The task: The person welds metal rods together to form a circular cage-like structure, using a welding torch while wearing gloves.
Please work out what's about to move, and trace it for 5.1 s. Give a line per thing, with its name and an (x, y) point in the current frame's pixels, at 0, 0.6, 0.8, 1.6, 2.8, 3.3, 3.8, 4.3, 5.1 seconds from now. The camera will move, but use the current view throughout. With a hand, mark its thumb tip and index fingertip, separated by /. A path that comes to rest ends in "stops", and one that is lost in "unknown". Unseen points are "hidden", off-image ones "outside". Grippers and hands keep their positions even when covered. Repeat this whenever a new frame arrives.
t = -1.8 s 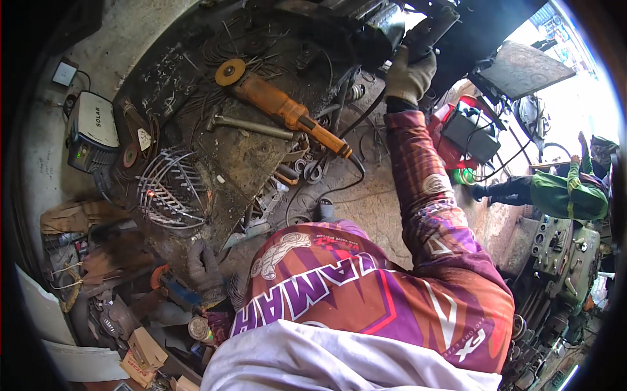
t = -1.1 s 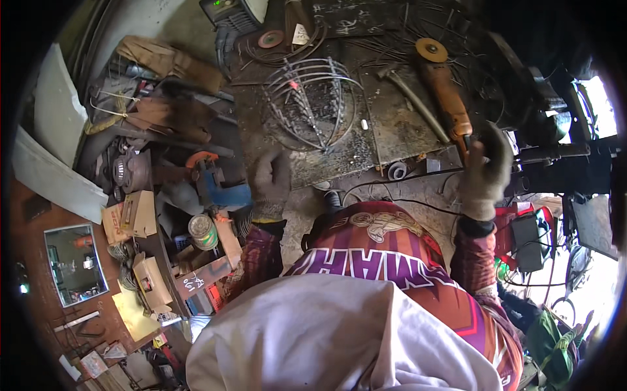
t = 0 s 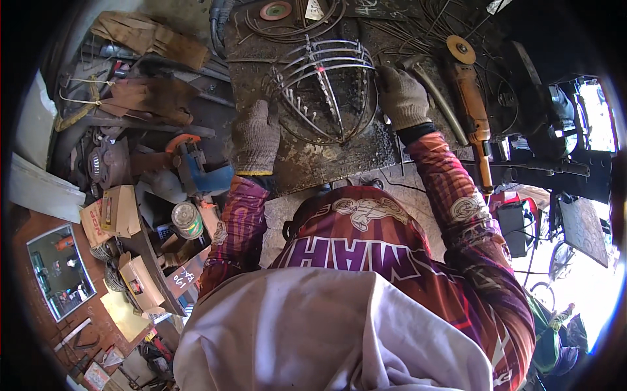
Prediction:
left hand: (275, 106)/(264, 105) (275, 107)/(264, 106) (275, 109)/(265, 107) (287, 112)/(278, 115) (287, 112)/(278, 110) (280, 115)/(272, 104) (267, 120)/(260, 116) (257, 129)/(251, 121) (257, 122)/(250, 115)
right hand: (377, 78)/(380, 72) (372, 81)/(375, 76) (377, 81)/(379, 71) (385, 82)/(386, 78) (390, 83)/(393, 77) (399, 99)/(408, 87) (397, 112)/(404, 96) (397, 114)/(402, 99) (381, 118)/(385, 103)

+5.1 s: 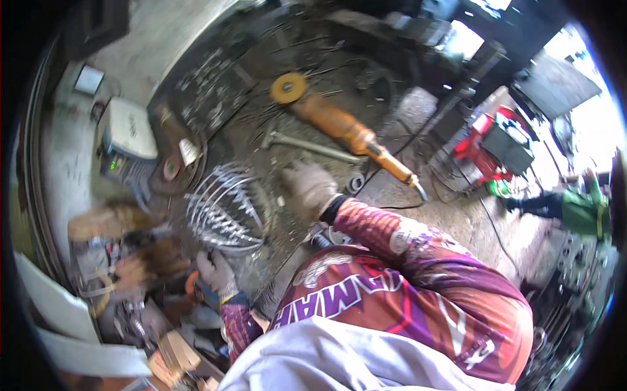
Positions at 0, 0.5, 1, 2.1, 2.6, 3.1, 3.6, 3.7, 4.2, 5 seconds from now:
left hand: (215, 251)/(209, 248) (209, 253)/(195, 249) (219, 258)/(201, 261) (231, 248)/(206, 246) (235, 250)/(215, 249) (232, 267)/(214, 270) (233, 268)/(214, 272) (233, 268)/(214, 271) (232, 269)/(215, 271) (234, 255)/(217, 257)
right hand: (288, 192)/(286, 176) (285, 187)/(286, 170) (289, 186)/(286, 166) (358, 238)/(360, 228) unknown

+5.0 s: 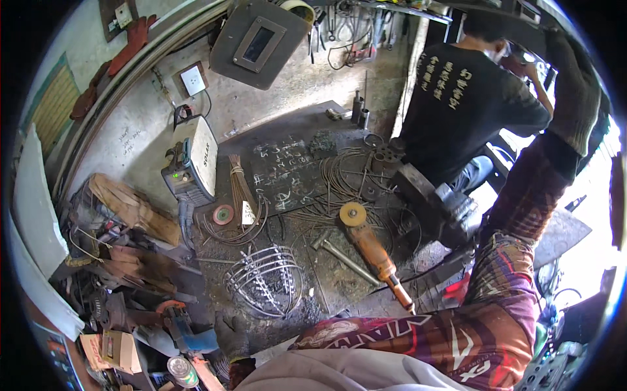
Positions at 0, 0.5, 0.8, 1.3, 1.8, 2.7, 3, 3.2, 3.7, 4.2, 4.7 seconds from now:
welding electrode holder: (469, 241) (469, 241) (469, 241) (461, 233) (486, 219) (391, 322) (342, 334) (344, 329) (360, 336) (360, 328) (343, 353)
long welding electrode: hidden (341, 336) (312, 337) (278, 309) (277, 311) (328, 315) (313, 324) (327, 326) (342, 332) (242, 320) (255, 347)
left hand: (238, 318)/(219, 312) (265, 345)/(247, 327) (306, 347)/(301, 338) (297, 332)/(292, 332) (298, 335)/(294, 332) (350, 339)/(352, 326) (341, 350)/(344, 340) (339, 351)/(341, 344) (346, 355)/(350, 350) (269, 337)/(275, 331) (209, 332)/(215, 328)
right hand: (554, 43)/(552, 33) (371, 318)/(371, 313) (330, 340)/(329, 328) (432, 247)/(445, 251) (460, 236)/(465, 239) (389, 352)/(394, 324) (344, 365)/(350, 324) (329, 362)/(348, 324) (340, 368)/(353, 327) (357, 355)/(370, 325) (343, 388)/(342, 345)

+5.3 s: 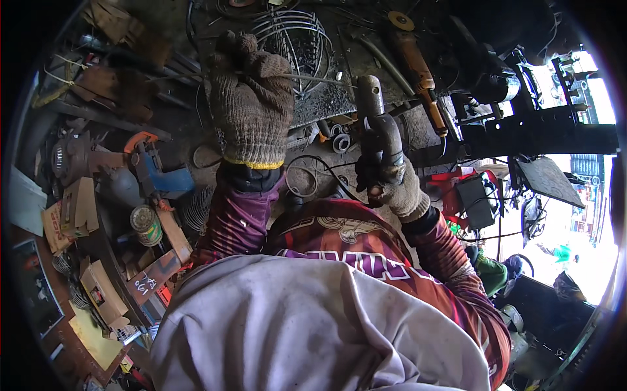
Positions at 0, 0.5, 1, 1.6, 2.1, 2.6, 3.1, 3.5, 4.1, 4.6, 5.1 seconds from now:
welding electrode holder: (379, 132) (381, 127) (382, 129) (389, 139) (392, 142) (401, 142) (403, 145) (407, 149) (422, 156) (508, 195) (522, 243)
long welding electrode: (269, 76) (295, 65) (294, 66) (312, 94) (315, 100) (339, 97) (350, 102) (356, 104) (376, 93) (538, 139) (535, 208)
left hand: (219, 52)/(229, 40) (223, 50)/(240, 34) (238, 57)/(256, 35) (270, 103)/(262, 78) (269, 106)/(269, 97) (294, 110)/(290, 106) (302, 107)/(302, 104) (310, 110)/(309, 108) (220, 84)/(206, 60) (210, 114)/(203, 102) (234, 105)/(227, 95)
right hand: (364, 193)/(362, 145) (366, 190)/(365, 145) (368, 190)/(366, 145) (374, 192)/(387, 139) (377, 194)/(393, 141) (379, 189)/(392, 141) (376, 191)/(387, 145) (379, 194)/(388, 148) (408, 188)/(402, 164) (503, 236)/(495, 181) (517, 270)/(519, 236)

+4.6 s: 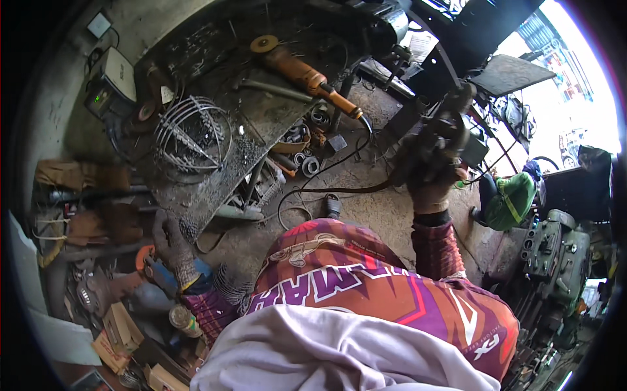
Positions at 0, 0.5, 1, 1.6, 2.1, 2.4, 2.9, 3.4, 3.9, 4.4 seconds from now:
welding electrode holder: (441, 132) (503, 163) (511, 149) (506, 105) (446, 36) (423, 36) (406, 46) stops
long welding electrode: (441, 49) (500, 116) hidden hidden (505, 72) (491, 57) (475, 52) hidden hidden hidden
left hand: (169, 219)/(161, 212) (186, 200)/(178, 194) (189, 202)/(182, 198) (185, 206)/(178, 202) (180, 213)/(170, 209) (180, 211)/(171, 207) (181, 214)/(172, 210) (186, 208)/(178, 206) (194, 204)/(185, 200) (194, 202)/(186, 197)
right hand: (468, 175)/(432, 124) (517, 193)/(501, 156) (501, 141)/(504, 131) (496, 93)/(502, 85) (427, 35)/(432, 38) (408, 38)/(423, 40) (402, 61)/(420, 60) (278, 120)/(275, 98) (255, 130)/(258, 112) (253, 130)/(263, 122)

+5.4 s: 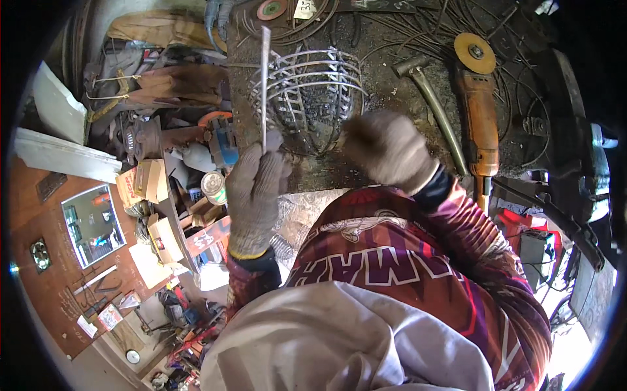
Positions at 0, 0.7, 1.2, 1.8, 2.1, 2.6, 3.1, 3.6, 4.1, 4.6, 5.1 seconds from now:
short straight metal rod: (265, 93) (290, 119) (291, 113) (300, 115) (301, 118) (302, 120) (302, 119) (307, 122) (314, 120) (308, 120) (304, 120)
left hand: (276, 157)/(274, 136) (274, 183)/(276, 141) (258, 163)/(277, 128) (290, 156)/(295, 121) (293, 160)/(293, 125) (293, 159)/(293, 127) (294, 160)/(293, 126) (299, 165)/(297, 130) (299, 163)/(298, 127) (296, 161)/(297, 128) (295, 160)/(296, 125)
right hand: (348, 147)/(345, 135) (362, 97)/(368, 87) (363, 98)/(368, 89) (363, 100)/(366, 90) (363, 103)/(366, 91) (362, 106)/(362, 90) (363, 104)/(364, 91) (366, 103)/(365, 88) stops

